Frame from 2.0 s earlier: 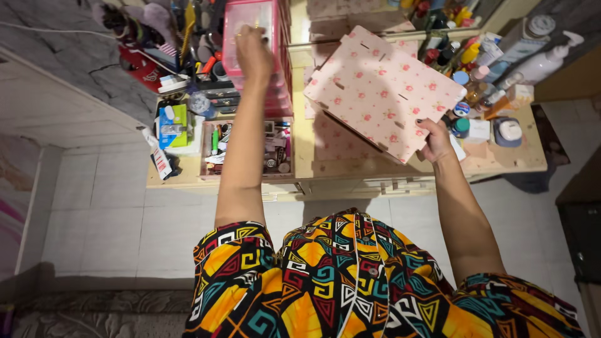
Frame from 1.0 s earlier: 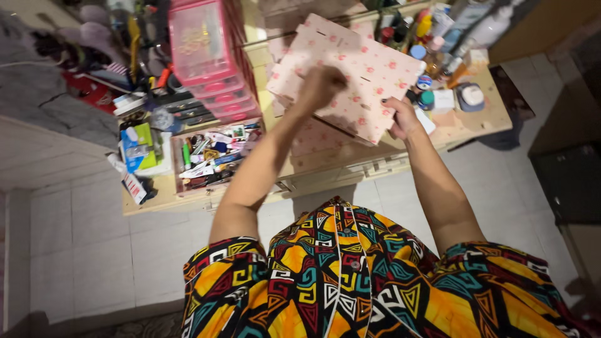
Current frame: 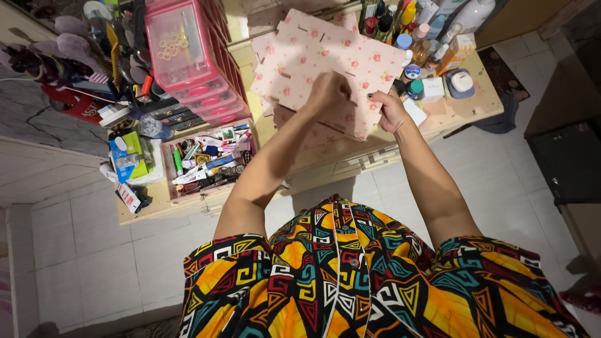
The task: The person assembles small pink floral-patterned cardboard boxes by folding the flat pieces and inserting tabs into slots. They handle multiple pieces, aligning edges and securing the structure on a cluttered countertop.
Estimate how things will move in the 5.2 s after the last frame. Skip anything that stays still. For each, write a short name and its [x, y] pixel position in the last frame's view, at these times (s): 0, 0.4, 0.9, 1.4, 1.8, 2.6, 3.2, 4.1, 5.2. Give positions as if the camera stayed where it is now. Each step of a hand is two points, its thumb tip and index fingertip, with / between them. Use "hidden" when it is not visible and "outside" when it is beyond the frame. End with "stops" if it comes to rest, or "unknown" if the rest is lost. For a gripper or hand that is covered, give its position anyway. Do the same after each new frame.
pink floral box assembly with side wall and shelves: [327, 69] [325, 71] [326, 70] [326, 69] [328, 78] [314, 90] [332, 70] [304, 82] [294, 108]
left hand: [347, 96]/[347, 95] [354, 95]/[357, 98] [351, 100]/[344, 94] [340, 95]/[344, 93] [280, 61]/[259, 45] [246, 60]/[243, 68] [244, 33]/[230, 20] [251, 82]/[252, 76] [256, 93]/[239, 71]
right hand: [371, 97]/[367, 86] [372, 97]/[368, 86] [372, 98]/[368, 87] [369, 98]/[366, 88] [364, 103]/[360, 92] [352, 131]/[350, 121] [372, 98]/[370, 78] [335, 133]/[331, 126] [341, 82]/[336, 72]

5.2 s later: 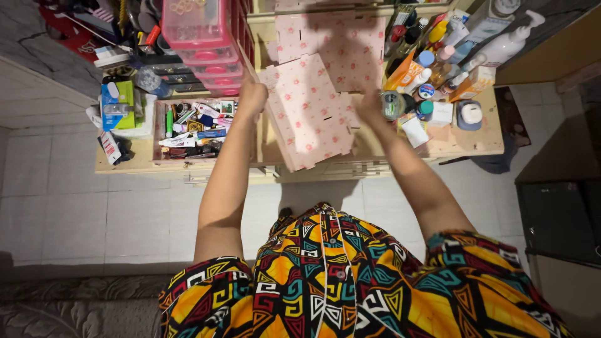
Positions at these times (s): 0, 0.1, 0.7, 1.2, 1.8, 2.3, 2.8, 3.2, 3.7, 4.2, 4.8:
pink floral box assembly with side wall and shelves: [299, 113] [298, 111] [287, 125] [292, 130] [278, 147] [269, 155] [265, 164] [248, 150] [249, 144] [248, 140] [247, 136]
square pink floral shelf panel with tabs: [355, 52] [355, 52] [351, 50] [382, 27] [320, 90] [288, 110] [290, 117] [282, 137] [284, 143] stops
left hand: [261, 90]/[248, 62] [258, 86]/[248, 56] [247, 98]/[246, 66] [253, 101]/[254, 70] [247, 109]/[253, 76] [243, 96]/[244, 76] [236, 88]/[240, 81] [236, 83]/[238, 76] [241, 78]/[244, 69] stops
right hand: [353, 96]/[351, 84] [369, 75]/[372, 63] [372, 58]/[384, 50] [418, 26]/[418, 20] [351, 94]/[353, 90] [321, 109]/[320, 105] [323, 115]/[323, 110] [318, 133]/[318, 129] [322, 143]/[322, 137] stops

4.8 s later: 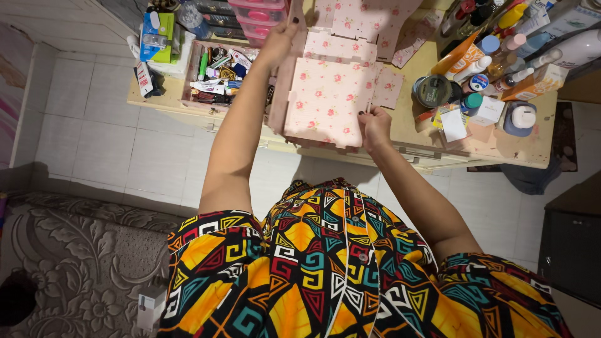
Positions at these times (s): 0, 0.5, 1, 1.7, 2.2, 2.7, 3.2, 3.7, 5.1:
pink floral box assembly with side wall and shelves: [285, 94] [299, 85] [337, 84] [346, 78] [349, 75] [358, 63] [359, 62] [356, 61] [358, 65]
square pink floral shelf panel with tabs: [330, 102] [337, 101] [370, 96] [381, 94] [385, 92] [391, 85] [393, 80] [389, 79] [393, 82]
left hand: [296, 24]/[298, 20] [288, 81]/[293, 76] [329, 84]/[328, 88] outside outside [336, 15]/[336, 14] [344, 66]/[347, 64] [345, 66]/[347, 62] [342, 78]/[348, 75]
right hand: [360, 115]/[360, 111] [368, 112]/[369, 109] [398, 100]/[398, 96] [409, 95]/[410, 91] [412, 92]/[413, 89] [418, 81]/[419, 77] [419, 81]/[419, 78] [417, 81]/[419, 78] [419, 84]/[419, 83]

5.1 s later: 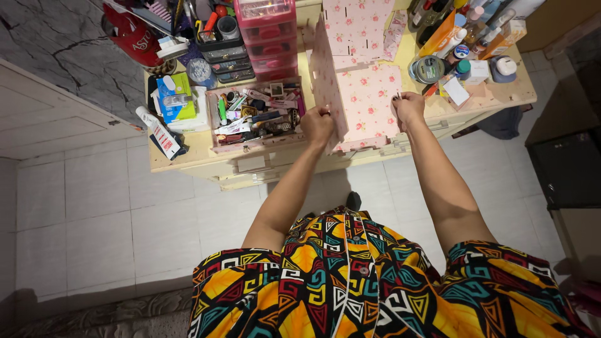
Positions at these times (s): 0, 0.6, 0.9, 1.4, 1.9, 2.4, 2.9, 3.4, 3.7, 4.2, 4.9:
pink floral box assembly with side wall and shelves: [333, 99] [333, 99] [333, 96] [331, 97] [327, 98] [321, 90] [309, 79] [304, 87] [320, 108] [320, 101] [333, 46]
square pink floral shelf panel with tabs: [369, 103] [370, 104] [368, 101] [363, 104] [346, 106] [341, 105] [322, 100] [317, 102] [330, 101] [325, 80] [336, 11]
curved pink floral side panel with slots: [357, 28] [357, 28] [357, 28] [357, 28] [357, 28] [357, 28] [336, 13] outside outside outside outside
left hand: [323, 115]/[328, 110] [325, 114]/[325, 105] [324, 106]/[325, 102] [330, 80]/[314, 59] [307, 75]/[304, 60] [302, 55]/[305, 35] [283, 47]/[285, 43] [278, 48]/[281, 50] [270, 60]/[280, 54] [274, 32]/[268, 42] outside/[285, 2]
right hand: [393, 99]/[393, 97] [392, 99]/[393, 97] [389, 99]/[390, 96] [384, 101]/[385, 98] [381, 101]/[378, 103] [383, 78]/[378, 84] [353, 35]/[363, 20] outside outside [438, 3]/outside outside

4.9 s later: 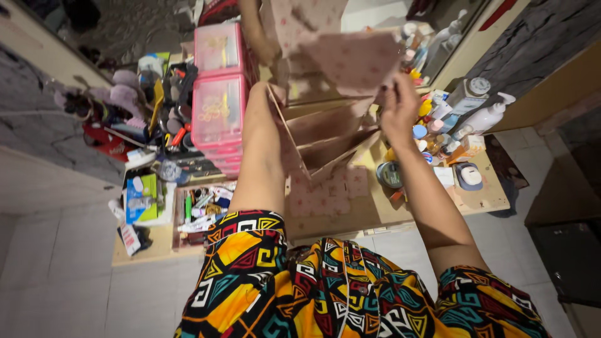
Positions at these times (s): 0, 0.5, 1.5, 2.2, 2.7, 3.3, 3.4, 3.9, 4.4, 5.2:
pink floral box assembly with side wall and shelves: [324, 136] [332, 135] [307, 147] [305, 169] stops
square pink floral shelf panel with tabs: [327, 111] [333, 100] [319, 105] hidden hidden [321, 123] hidden hidden hidden hidden
curved pink floral side panel with slots: [355, 62] [348, 58] [349, 47] [321, 81] [308, 93] [286, 74] [288, 88] [305, 102] [303, 106] [301, 110]
left hand: [295, 97]/[286, 104] [286, 70]/[282, 81] [274, 125]/[277, 98] [269, 74]/[269, 72] [262, 102]/[257, 99] [279, 110]/[284, 95] [296, 127]/[299, 111] [249, 120]/[248, 113] [251, 126]/[251, 122] [254, 129]/[252, 123]
right hand: [389, 87]/[392, 78] [381, 85]/[377, 73] [402, 5]/[404, 12] [336, 32]/[343, 27] [359, 62]/[351, 48] [325, 28]/[311, 34] [316, 46]/[310, 45] [336, 79]/[332, 75] [334, 89]/[336, 68] [334, 93]/[344, 65]

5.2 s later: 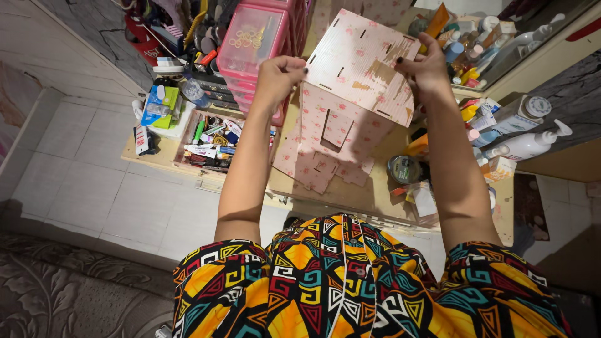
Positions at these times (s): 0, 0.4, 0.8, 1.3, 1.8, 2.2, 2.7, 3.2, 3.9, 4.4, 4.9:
pink floral box assembly with side wall and shelves: [343, 130] [343, 130] [347, 125] [348, 127] [348, 129] [341, 129] [330, 125] [333, 125] [341, 127] [343, 125] [340, 117]
curved pink floral side panel with slots: [363, 66] [363, 64] [365, 61] [368, 61] [366, 61] [362, 66] [352, 61] [354, 60] [353, 61] [351, 58] [351, 56]
left hand: [303, 73]/[303, 66] [310, 79]/[308, 64] [320, 83]/[312, 62] [322, 84]/[311, 62] [318, 85]/[309, 65] [313, 85]/[306, 63] [303, 82]/[299, 61] [303, 79]/[300, 61] [342, 96]/[350, 91] [343, 96]/[350, 89] [316, 88]/[327, 72]
right hand: [399, 62]/[422, 34] [400, 61]/[424, 33] [413, 60]/[422, 40] [405, 114]/[404, 113] [386, 114]/[399, 97] [372, 122]/[397, 95] [368, 122]/[377, 108] [365, 120]/[374, 107] [369, 113]/[375, 99] [375, 113]/[383, 96] [383, 115]/[387, 96]

